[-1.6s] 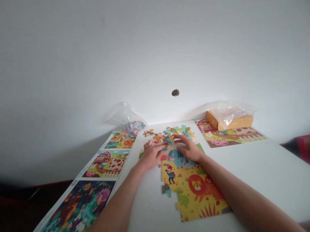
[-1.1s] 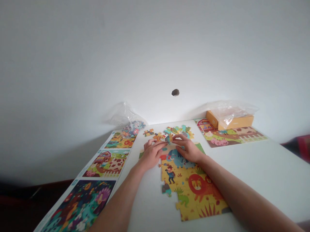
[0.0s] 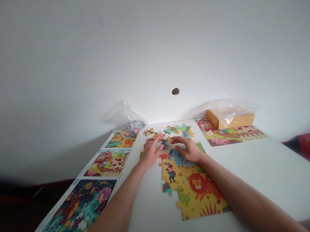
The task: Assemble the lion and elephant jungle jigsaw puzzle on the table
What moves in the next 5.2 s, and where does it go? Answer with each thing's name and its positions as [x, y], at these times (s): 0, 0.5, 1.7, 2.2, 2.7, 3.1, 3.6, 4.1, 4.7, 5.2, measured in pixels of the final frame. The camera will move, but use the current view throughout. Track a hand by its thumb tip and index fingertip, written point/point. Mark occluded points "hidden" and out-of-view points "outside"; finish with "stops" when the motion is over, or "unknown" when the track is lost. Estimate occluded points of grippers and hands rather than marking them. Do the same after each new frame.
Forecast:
yellow and teal puzzle piece with hippo head: [188, 133] [188, 133] [188, 134] [176, 139] [170, 151] [169, 157] [162, 169] [150, 184] [151, 185] [155, 187]
yellow, blue and gray edge puzzle piece: [166, 142] [167, 146] [154, 140] stops
left hand: [162, 145]/[162, 134] [163, 150]/[165, 140] [149, 142]/[149, 136] [162, 146]/[162, 134] [168, 158]/[169, 141] [165, 155]/[164, 151] [159, 164]/[164, 156] [146, 189]/[149, 175] [149, 193]/[150, 175] [150, 193]/[157, 187]
right hand: [178, 148]/[171, 139] [179, 150]/[170, 142] [195, 139]/[192, 130] [184, 139]/[180, 134] [176, 145]/[174, 139] [176, 148]/[172, 145] [177, 151]/[172, 150] stops

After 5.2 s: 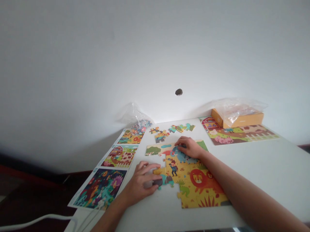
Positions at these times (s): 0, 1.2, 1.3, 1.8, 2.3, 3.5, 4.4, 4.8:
yellow and teal puzzle piece with hippo head: [159, 179] [159, 177] [159, 177] [158, 178] [165, 181] stops
yellow, blue and gray edge puzzle piece: [160, 139] [160, 139] [160, 139] [160, 139] [160, 139] [159, 140] [158, 141] [166, 149]
left hand: [155, 184]/[161, 180] [153, 183]/[165, 178] [152, 183]/[165, 178] [153, 184]/[166, 180] [157, 140]/[160, 142] [159, 144]/[158, 141] [154, 138]/[154, 136] [162, 144]/[165, 140]
right hand: [179, 148]/[175, 147] [179, 148]/[175, 147] [179, 148]/[175, 147] [179, 152]/[175, 148] [182, 155]/[177, 150] [177, 147]/[181, 150] [183, 169]/[174, 150] [172, 156]/[167, 140]

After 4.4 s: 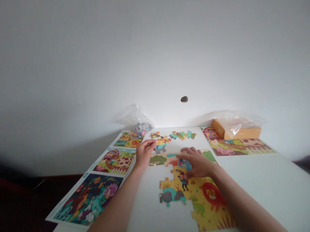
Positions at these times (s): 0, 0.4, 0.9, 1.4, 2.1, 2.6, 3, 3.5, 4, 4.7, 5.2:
yellow, blue and gray edge puzzle piece: [160, 146] [169, 156] [168, 156] [167, 167] [154, 192] [153, 193] [153, 193] [153, 194] [153, 195] [153, 188] [153, 188]
left hand: [156, 143]/[156, 141] [166, 150]/[168, 146] [165, 151]/[167, 148] [167, 160]/[164, 158] [155, 185]/[154, 179] [155, 187]/[153, 180] [157, 187]/[153, 180] [156, 188]/[154, 181] [166, 188]/[161, 177] [162, 152]/[164, 147] [159, 149]/[161, 145]
right hand: [185, 180]/[176, 157] [174, 164]/[170, 146] [174, 164]/[170, 146] [174, 176]/[168, 156] [176, 179]/[168, 153] [176, 180]/[167, 154] [175, 180]/[167, 154] [176, 180]/[167, 153] [176, 178]/[168, 156] [177, 170]/[170, 155] [176, 168]/[170, 155]

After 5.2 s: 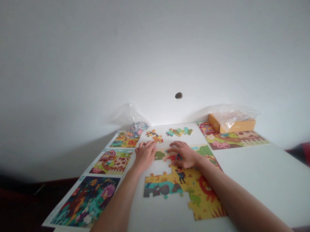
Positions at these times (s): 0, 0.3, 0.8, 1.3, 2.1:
orange and yellow patterned puzzle piece: [158, 139] [152, 142] [150, 142] [150, 139] [165, 147]
left hand: [155, 147]/[158, 143] [150, 146]/[151, 147] [148, 147]/[145, 139] [146, 140]/[144, 141] [160, 148]/[160, 140]
right hand: [174, 165]/[167, 152] [173, 165]/[167, 152] [173, 165]/[167, 152] [171, 152]/[169, 148] [171, 155]/[171, 139]

